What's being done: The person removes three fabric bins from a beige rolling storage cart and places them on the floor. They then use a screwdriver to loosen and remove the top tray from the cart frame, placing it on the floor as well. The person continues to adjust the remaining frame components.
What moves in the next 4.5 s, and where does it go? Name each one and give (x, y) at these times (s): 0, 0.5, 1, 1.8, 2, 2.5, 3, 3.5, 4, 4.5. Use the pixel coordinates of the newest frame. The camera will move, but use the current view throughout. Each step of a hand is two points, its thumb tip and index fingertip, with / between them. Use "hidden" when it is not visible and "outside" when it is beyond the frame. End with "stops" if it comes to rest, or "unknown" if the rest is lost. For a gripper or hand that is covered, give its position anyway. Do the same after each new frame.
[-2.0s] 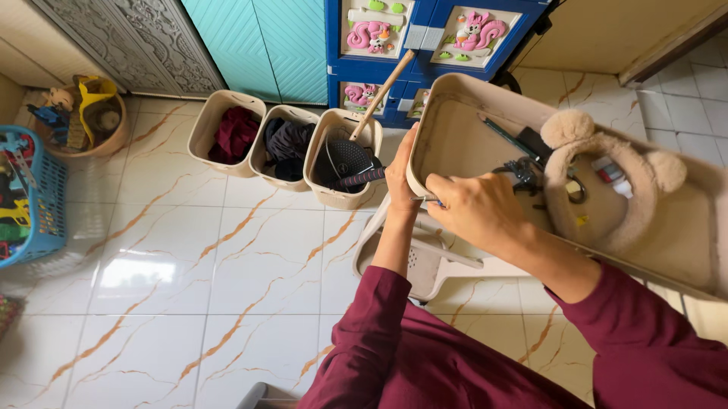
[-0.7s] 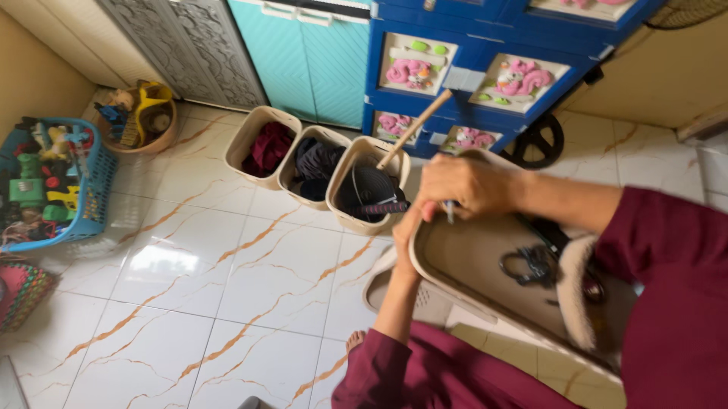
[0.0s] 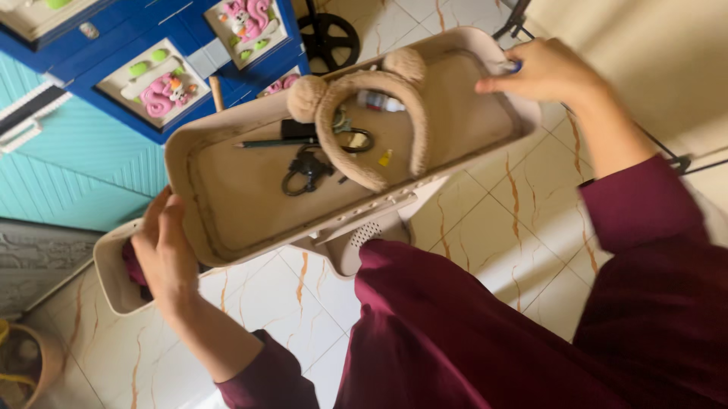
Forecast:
beige plastic tray with small items: (347, 145) (354, 131) (358, 121) (365, 111) (368, 114) (363, 119) (361, 120) (308, 148) (293, 155) (300, 154)
small blue-handled screwdriver: (508, 67) (509, 19) (506, 43) (335, 206) (275, 263) (217, 272) (214, 270) (217, 205) stops
beige rolling cart frame: (370, 222) (382, 219) (347, 235) (316, 260) stops
left hand: (171, 203)/(174, 185) (185, 198)/(174, 190) (169, 184)/(162, 167) (216, 211)/(180, 173) (241, 195)/(189, 172) (214, 203)/(200, 172) (227, 196)/(202, 170) (232, 186)/(208, 177) (228, 187)/(214, 185) (232, 190)/(217, 183)
right hand: (478, 87)/(504, 51) (497, 26)/(508, 23) (499, 53)/(510, 41) (463, 33)/(482, 18) (294, 231)/(294, 193) (221, 252)/(223, 247) (217, 255)/(219, 246) (199, 194)/(171, 210) (200, 204)/(181, 205) (196, 204)/(181, 205)

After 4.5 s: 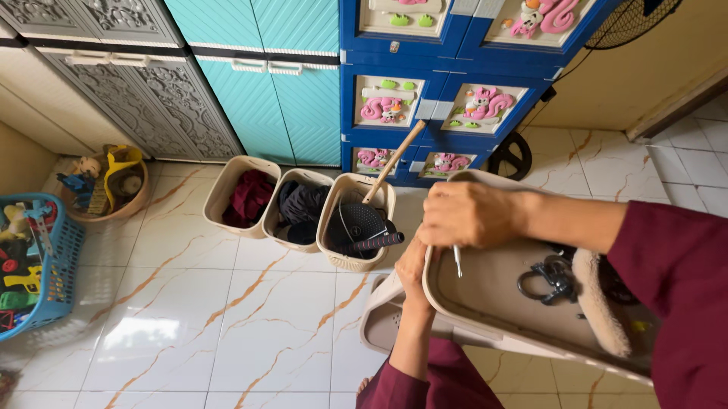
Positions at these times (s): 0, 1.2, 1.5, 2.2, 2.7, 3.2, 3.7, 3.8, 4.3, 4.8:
beige plastic tray with small items: (557, 278) (545, 270) (542, 288) (538, 251) (365, 186) (247, 338) (305, 355) (311, 354) (322, 346) (312, 349)
small blue-handled screwdriver: (457, 257) (480, 148) (462, 158) (578, 216) (687, 272) (402, 287) (376, 295) (376, 297) (372, 297) (365, 305)
left hand: (441, 241)/(436, 227) (423, 298)/(387, 248) (522, 360)/(476, 299) (491, 290)/(467, 258) (336, 279)/(312, 260) outside outside outside outside outside
right hand: (436, 242)/(427, 234) (461, 143)/(457, 141) (457, 159)/(449, 156) (654, 183)/(650, 175) (654, 264)/(667, 255) (390, 292)/(390, 278) (368, 300)/(368, 290) (370, 302)/(371, 293) (367, 300)/(369, 295) (359, 307)/(359, 299)

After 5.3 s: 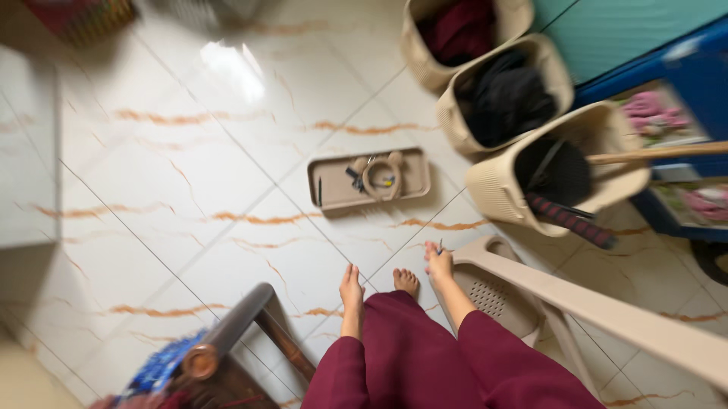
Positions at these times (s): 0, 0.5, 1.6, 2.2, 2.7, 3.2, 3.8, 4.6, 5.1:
small blue-handled screwdriver: (439, 249) (512, 308) (581, 365) (604, 315) (718, 286) outside outside (712, 278) (690, 268)
beige rolling cart frame: (557, 307) (557, 307) (598, 326) (644, 303) (649, 299) (649, 288) (654, 283) (655, 293) (654, 284)
left hand: (355, 263)/(350, 260) (493, 254)/(493, 234) (653, 260)/(665, 228) outside outside outside outside outside (696, 188)/(714, 156)
right hand: (425, 235)/(422, 237) (505, 296)/(487, 290) (574, 371)/(567, 360) (598, 323)/(595, 301) (713, 302)/(696, 284) outside/(705, 267) (721, 279)/(707, 275) (712, 291)/(669, 286) (692, 284)/(657, 277)

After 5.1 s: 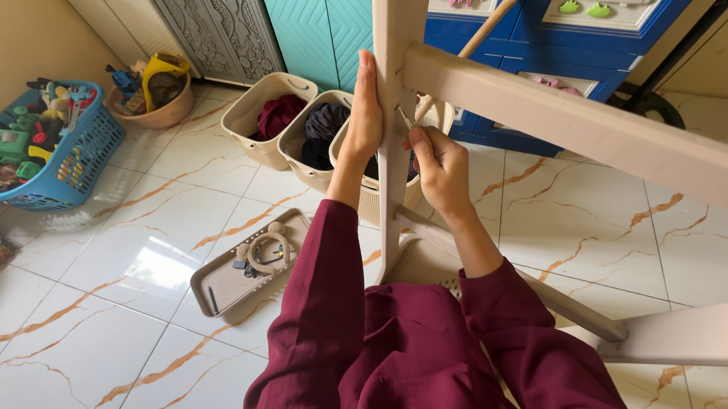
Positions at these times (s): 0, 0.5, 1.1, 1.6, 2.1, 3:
small blue-handled screwdriver: (407, 122) (406, 122) (402, 119) (394, 121) (390, 120) (405, 100)
left hand: (362, 64)/(380, 45) (363, 57)/(412, 65) (369, 43)/(409, 50) (362, 15)/(408, 28) (355, 19)/(400, 33) (350, 18)/(392, 27)
right hand: (414, 131)/(406, 149) (410, 131)/(407, 144) (412, 126)/(405, 152) (401, 125)/(398, 150) (397, 127)/(392, 152) (410, 111)/(408, 128)

